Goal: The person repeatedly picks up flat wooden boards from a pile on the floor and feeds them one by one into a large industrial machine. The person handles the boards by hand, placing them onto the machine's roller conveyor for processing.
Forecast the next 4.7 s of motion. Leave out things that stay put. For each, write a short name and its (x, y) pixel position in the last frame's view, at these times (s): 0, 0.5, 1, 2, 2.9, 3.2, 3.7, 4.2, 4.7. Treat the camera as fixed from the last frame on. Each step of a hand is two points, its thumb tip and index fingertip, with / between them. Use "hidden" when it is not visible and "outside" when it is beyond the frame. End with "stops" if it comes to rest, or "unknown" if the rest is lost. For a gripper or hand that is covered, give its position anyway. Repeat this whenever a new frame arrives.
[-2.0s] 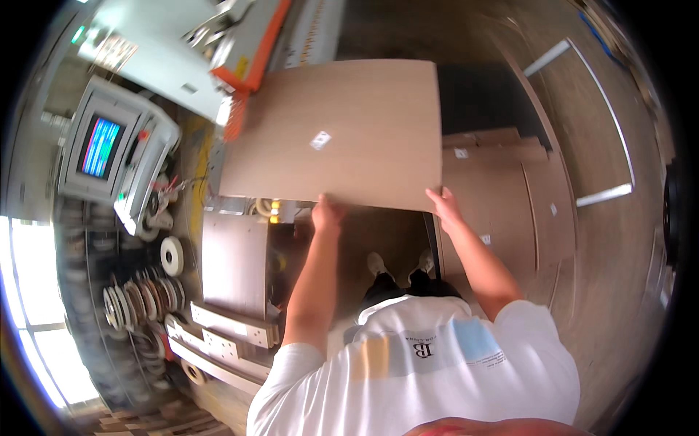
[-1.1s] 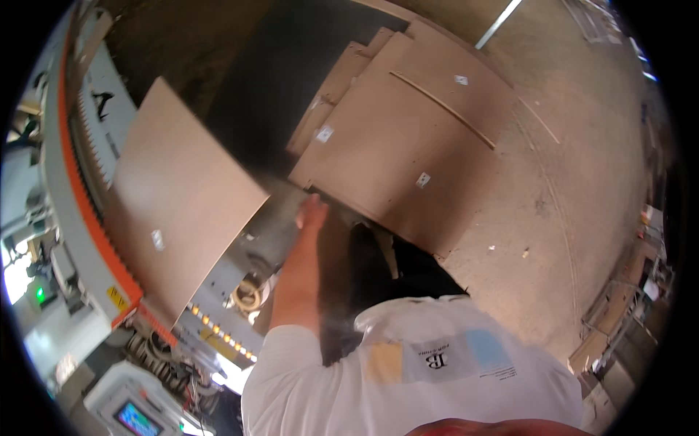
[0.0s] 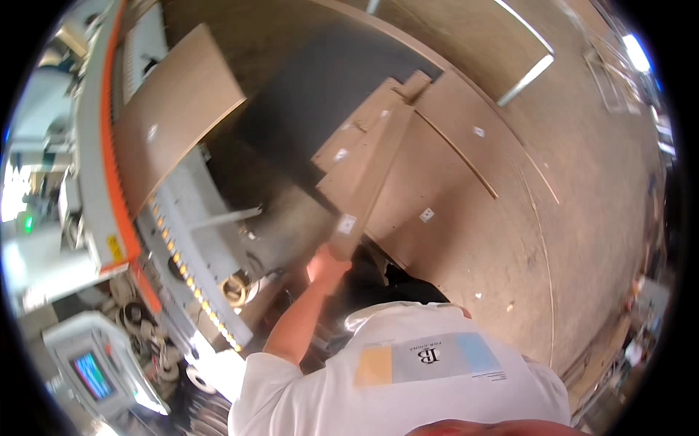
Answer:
long narrow wooden strip: (372, 180) (279, 378) outside outside outside stops
large squarish drilled wooden board: (421, 196) (421, 196) (421, 196) (421, 196) (421, 196) (421, 196) (426, 196) (426, 201) (331, 242)
left hand: (347, 265)/(326, 246) (354, 398)/(327, 399) outside outside (368, 342)/(361, 333) (368, 335)/(366, 329) (358, 271)/(355, 272) (388, 238)/(384, 236) (348, 313)/(348, 301)
right hand: (448, 310)/(446, 311) (413, 232)/(413, 231) (364, 291)/(365, 288) (376, 277)/(377, 276) (431, 270)/(431, 272) (444, 272)/(448, 278) (448, 279)/(437, 287) (478, 282)/(470, 283) (473, 256)/(462, 258)

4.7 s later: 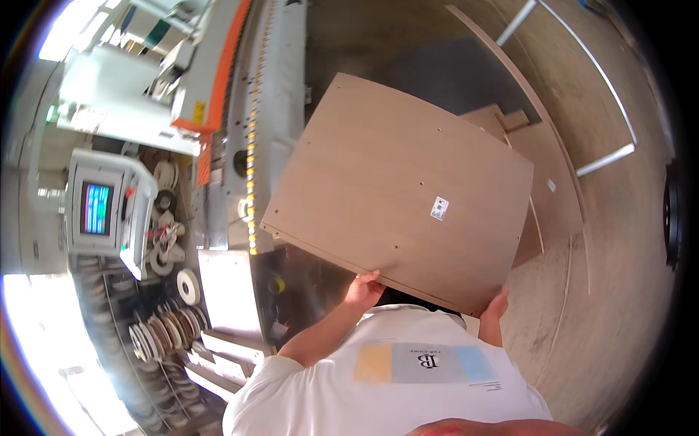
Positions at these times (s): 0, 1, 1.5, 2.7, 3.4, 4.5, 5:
large squarish drilled wooden board: (402, 191) (272, 210) (309, 162) (259, 23) stops
medium drilled wooden board: (552, 183) (552, 183) (552, 183) (543, 206) (539, 245) (384, 206) (285, 207)
left hand: (377, 271)/(381, 262) (297, 276)/(306, 273) (285, 235)/(295, 230) (362, 296)/(360, 293) (379, 298)/(378, 296) (380, 249)/(385, 235) (303, 238)/(302, 228)
right hand: (506, 284)/(494, 283) (396, 262)/(403, 269) (386, 218)/(399, 226) (544, 246)/(547, 258) (490, 320)/(484, 325) (473, 280)/(469, 265) (383, 241)/(390, 236)

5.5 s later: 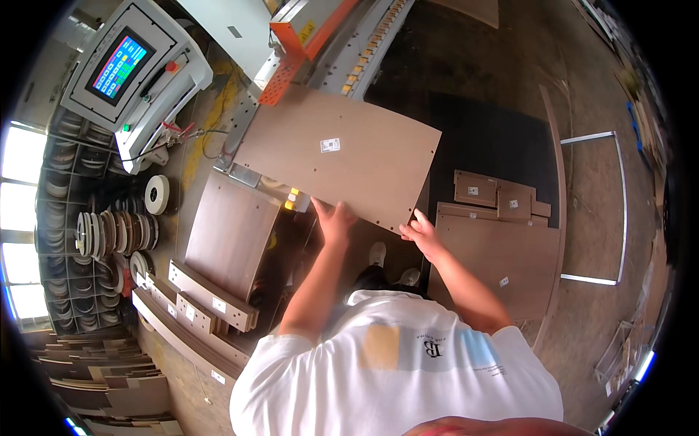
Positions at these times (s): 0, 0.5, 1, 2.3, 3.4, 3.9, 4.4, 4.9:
medium drilled wooden board: (336, 153) (359, 111) (475, 44) (475, 44) (475, 44) hidden hidden hidden
large long grooved wooden board: (500, 267) (500, 267) (503, 270) (506, 281) (446, 277) (422, 251) (400, 210) (372, 194)
left hand: (343, 204)/(314, 197) (361, 157)/(334, 148) (374, 196)/(374, 201) (404, 298)/(395, 295) (363, 284)/(366, 285) (347, 261)/(350, 255) (291, 247)/(301, 240) (318, 252)/(326, 250)
right hand: (401, 226)/(412, 209) (427, 219)/(430, 207) (438, 317)/(434, 319) (457, 321)/(450, 324) (514, 325)/(514, 330) (506, 332)/(499, 334) (498, 296)/(490, 299) (464, 285)/(463, 298)

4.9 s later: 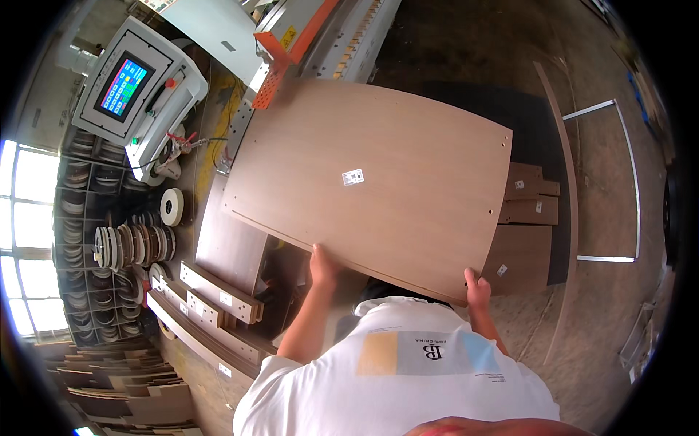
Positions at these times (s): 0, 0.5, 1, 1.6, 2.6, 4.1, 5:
large long grooved wooden board: (366, 183) (367, 168) (403, 131) outside stops
medium plain wooden board: (518, 259) (518, 259) (518, 259) (518, 259) (492, 257) (378, 169) (350, 142)
left hand: (317, 245)/(326, 243) (320, 228)/(329, 228) (333, 187)/(343, 190) (366, 288)/(363, 289) (447, 288)/(445, 287) (303, 204)/(307, 203) (334, 179)/(343, 184)
right hand: (468, 270)/(470, 284) (474, 256)/(473, 269) (490, 226)/(480, 224) (446, 301)/(439, 305) (459, 299)/(436, 298) (481, 208)/(470, 217) (415, 190)/(422, 195)

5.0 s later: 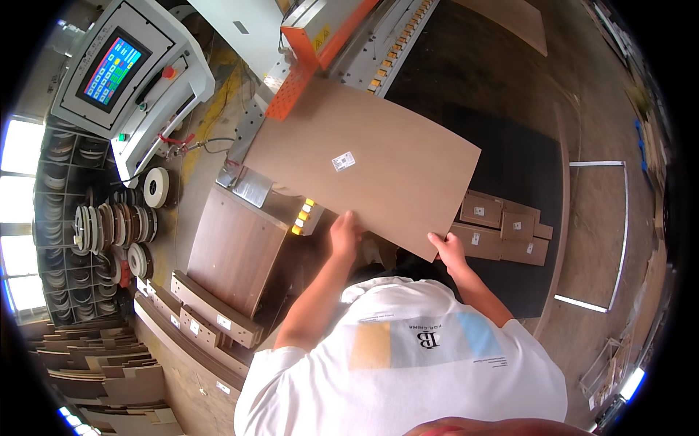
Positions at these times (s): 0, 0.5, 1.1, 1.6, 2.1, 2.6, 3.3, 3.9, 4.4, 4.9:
medium plain wooden board: (366, 163) (396, 124) (514, 109) (514, 109) (514, 109) (514, 109) (514, 109) (514, 109) (514, 109) hidden
small grooved wooden panel: (481, 210) (481, 210) (481, 210) (481, 210) (481, 210) (484, 192) (479, 201) (431, 228) (357, 183) (323, 152)
oblong drilled wooden panel: (476, 241) (476, 241) (476, 241) (466, 237) (465, 220) (463, 213) stops
left hand: (350, 211)/(358, 217) (371, 201)/(372, 204) (376, 339)/(373, 342) (378, 283)/(380, 274) (377, 278)/(375, 271) (370, 265)/(369, 262) (418, 251)/(420, 240) (420, 247)/(427, 238) (336, 199)/(341, 182) (322, 161)/(306, 149)
right hand: (430, 234)/(433, 237) (438, 221)/(441, 223) (449, 284)/(461, 287) (458, 251)/(460, 237) (465, 224)/(469, 212) (490, 208)/(497, 185) (486, 209)/(485, 210) (439, 222)/(428, 224) (422, 237)/(421, 235) (414, 233)/(415, 231)

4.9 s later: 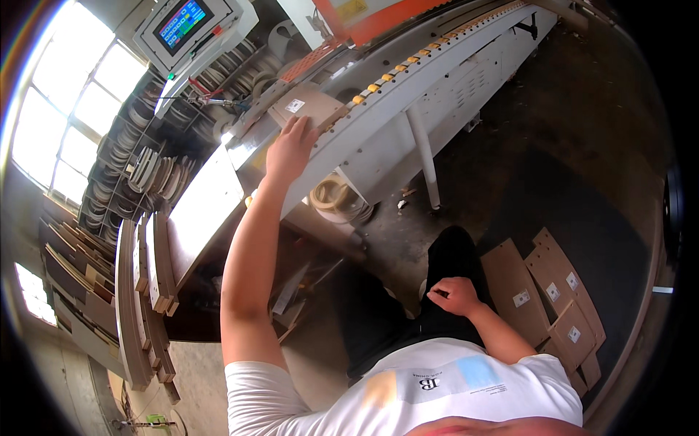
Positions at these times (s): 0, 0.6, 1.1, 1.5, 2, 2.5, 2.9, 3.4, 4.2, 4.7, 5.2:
small grooved wooden panel: (307, 110) (340, 75) (377, 51) hidden hidden hidden hidden hidden hidden hidden hidden
small grooved wooden panel: (572, 335) (572, 335) (572, 335) (569, 336) (566, 344) (534, 262) (456, 226) (320, 112) (333, 82) (380, 52) hidden
left hand: (314, 131)/(304, 118) (351, 90)/(339, 83) (359, 75)/(355, 61) (372, 95)/(361, 72) (377, 101)/(368, 74) (462, 288)/(492, 259) (420, 248)/(431, 239) (302, 147)/(305, 124) (334, 102)/(328, 94) (375, 66)/(367, 60) (447, 228)/(458, 206)
right hand: (431, 295)/(434, 295) (430, 297)/(432, 296) (492, 292)/(493, 291) (564, 353)/(592, 325) (570, 357)/(585, 351) (545, 282)/(535, 279) (489, 242)/(469, 245) (445, 292)/(447, 292) (447, 287)/(448, 286) (504, 312)/(530, 287) (509, 323)/(536, 299)

